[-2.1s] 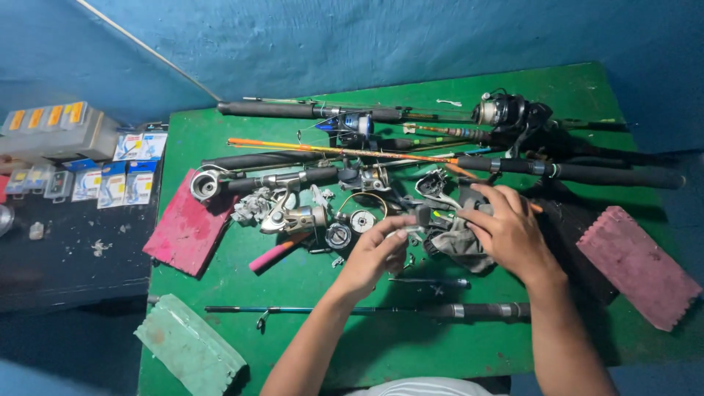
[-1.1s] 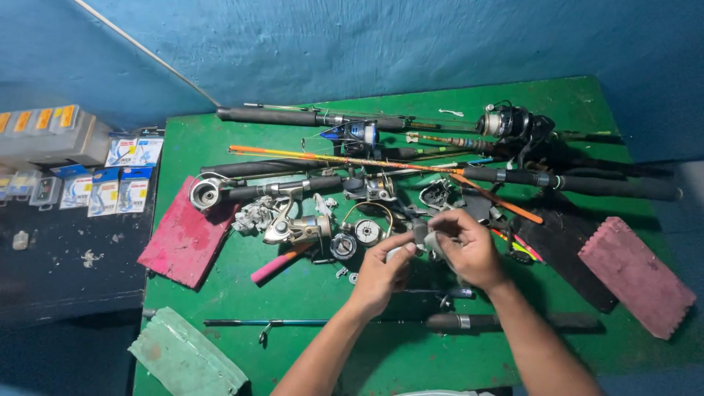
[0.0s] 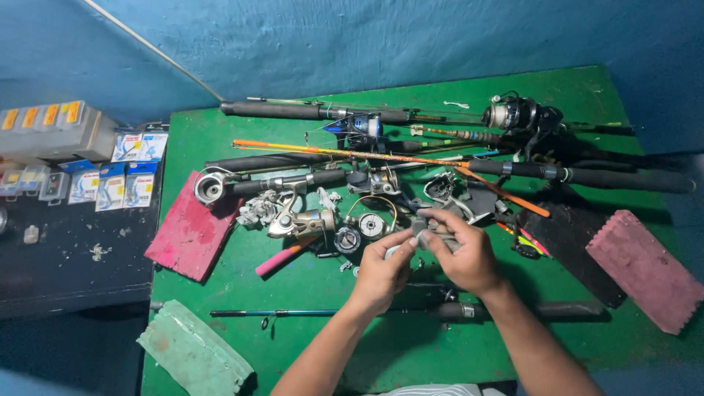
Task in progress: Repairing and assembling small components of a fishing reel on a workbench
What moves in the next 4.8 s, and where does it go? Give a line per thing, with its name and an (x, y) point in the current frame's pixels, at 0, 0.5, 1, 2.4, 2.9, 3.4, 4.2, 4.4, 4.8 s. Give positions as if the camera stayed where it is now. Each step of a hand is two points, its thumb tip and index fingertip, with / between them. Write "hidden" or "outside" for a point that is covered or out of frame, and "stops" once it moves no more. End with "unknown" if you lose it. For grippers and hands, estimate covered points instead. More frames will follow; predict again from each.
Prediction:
right hand: (425, 235)/(420, 217) (450, 210)/(442, 217) (432, 238)/(431, 221) (431, 227)/(426, 225) (420, 234)/(417, 237) (425, 237)/(421, 237) (429, 232)/(423, 231) (426, 238)/(422, 237) (428, 231)/(424, 230)

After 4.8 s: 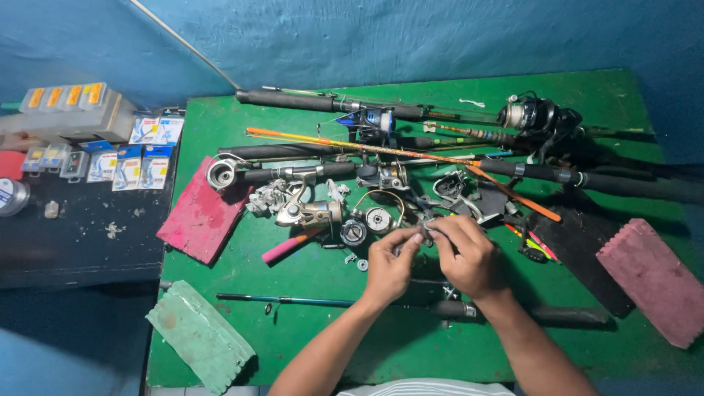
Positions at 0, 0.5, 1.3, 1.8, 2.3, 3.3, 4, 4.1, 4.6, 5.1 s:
grey cleaning rag: (435, 233) (448, 235) (442, 246) (440, 247) (451, 239) (446, 249) (467, 251) (469, 251) (459, 235) (439, 233)
right hand: (433, 227)/(429, 226) (444, 226)/(439, 222) (434, 242)/(428, 239) (429, 238)/(426, 236) (437, 234)/(434, 227) (435, 239)/(437, 235) (461, 248)/(465, 251) (469, 241)/(471, 248) (457, 228)/(455, 205) (429, 233)/(430, 228)

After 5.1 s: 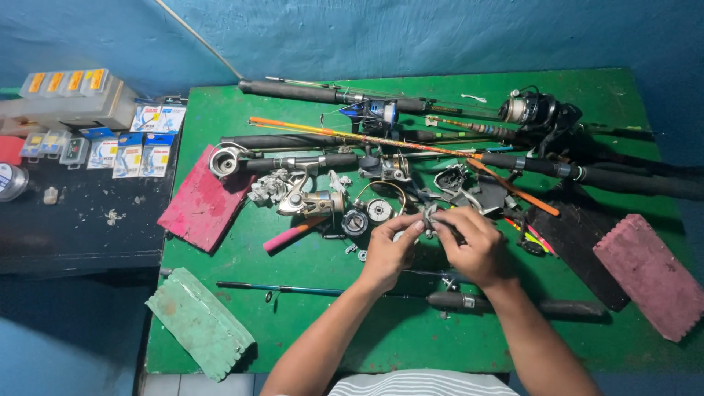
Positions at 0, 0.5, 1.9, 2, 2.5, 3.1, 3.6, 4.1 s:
grey cleaning rag: (440, 222) (454, 233) (450, 227) (453, 229) (453, 235) (450, 240) (449, 230) (451, 232)
right hand: (431, 222)/(432, 217) (469, 217)/(465, 216) (448, 216)/(442, 211) (439, 217)/(434, 212) (434, 225)/(432, 225) (434, 230)/(429, 230) (436, 220)/(432, 214) (434, 224)/(431, 221)

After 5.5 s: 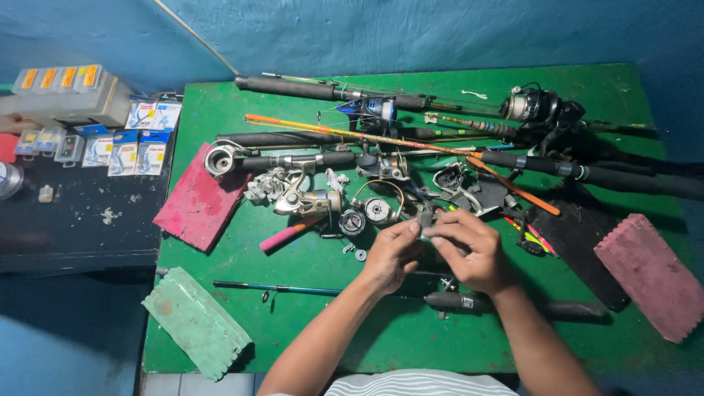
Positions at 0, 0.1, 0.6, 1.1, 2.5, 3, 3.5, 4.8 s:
grey cleaning rag: (447, 242) (443, 236) (437, 233) (435, 232) (434, 229) (435, 223) (441, 223) (440, 235)
right hand: (431, 234)/(426, 233) (441, 231)/(434, 231) (428, 226)/(422, 223) (439, 224)/(434, 218) (433, 226)/(430, 222) (431, 218)/(427, 214) (436, 220)/(431, 213) (429, 232)/(433, 232)

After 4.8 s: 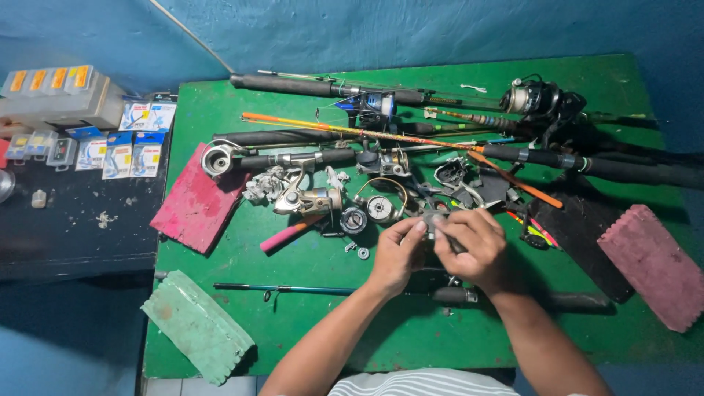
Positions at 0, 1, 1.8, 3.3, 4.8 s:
right hand: (433, 228)/(437, 228) (451, 218)/(448, 216) (443, 222)/(441, 218) (454, 217)/(441, 207) (432, 221)/(430, 216)

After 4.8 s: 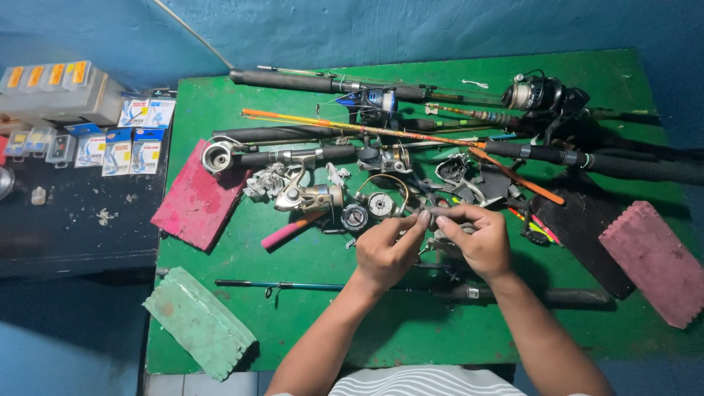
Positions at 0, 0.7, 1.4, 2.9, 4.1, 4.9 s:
grey cleaning rag: (450, 238) (443, 248) (447, 240) (464, 257) (459, 245) (467, 238)
silver reel handle with dark knob: (425, 223) (424, 227) (422, 225) (417, 238) (417, 240) (380, 235)
left hand: (416, 222)/(427, 221) (417, 227)/(425, 227) (415, 221)/(426, 222) (434, 246)/(435, 232) (425, 244)/(427, 238) (391, 242)/(396, 235)
right hand: (435, 218)/(433, 212) (433, 220)/(434, 218) (429, 225)/(433, 219) (468, 233)/(466, 256) (435, 237)/(434, 236) (475, 223)/(465, 230)

